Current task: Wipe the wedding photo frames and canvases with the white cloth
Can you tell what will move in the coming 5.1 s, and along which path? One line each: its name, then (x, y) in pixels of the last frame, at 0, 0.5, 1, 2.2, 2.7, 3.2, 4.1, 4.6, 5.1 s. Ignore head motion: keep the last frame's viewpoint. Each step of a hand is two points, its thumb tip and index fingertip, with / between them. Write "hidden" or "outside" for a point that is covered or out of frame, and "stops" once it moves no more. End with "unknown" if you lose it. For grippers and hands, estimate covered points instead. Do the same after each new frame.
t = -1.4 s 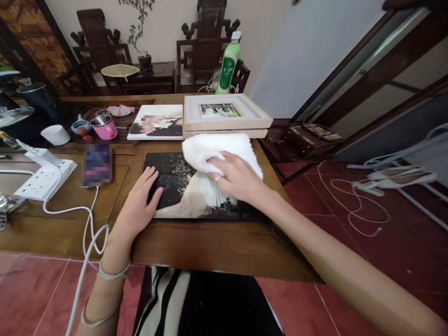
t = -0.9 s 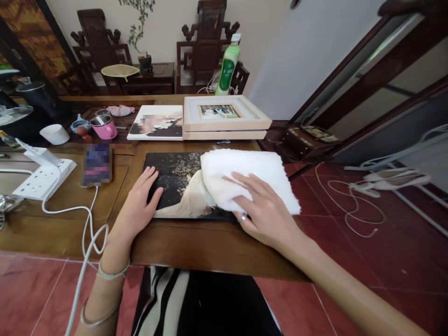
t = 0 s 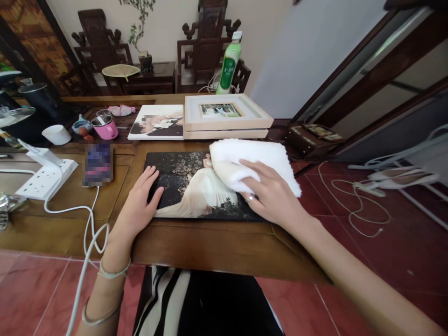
white fluffy cloth: (254, 165) (265, 184) (251, 162) (248, 165) (248, 165) (252, 182) (251, 171) (255, 178) (243, 159)
left hand: (163, 188)/(162, 172) (161, 181)/(160, 167) (155, 192)/(156, 175) (153, 190)/(153, 173) (153, 189)/(152, 172) (157, 181)/(157, 167) (154, 185)/(154, 169) unknown
right hand: (244, 189)/(235, 187) (258, 213)/(255, 221) (239, 181)/(229, 177) (240, 186)/(233, 186) (244, 189)/(249, 197) (254, 212)/(256, 222) (244, 199)/(238, 200) (252, 208)/(248, 214) (230, 177)/(222, 174)

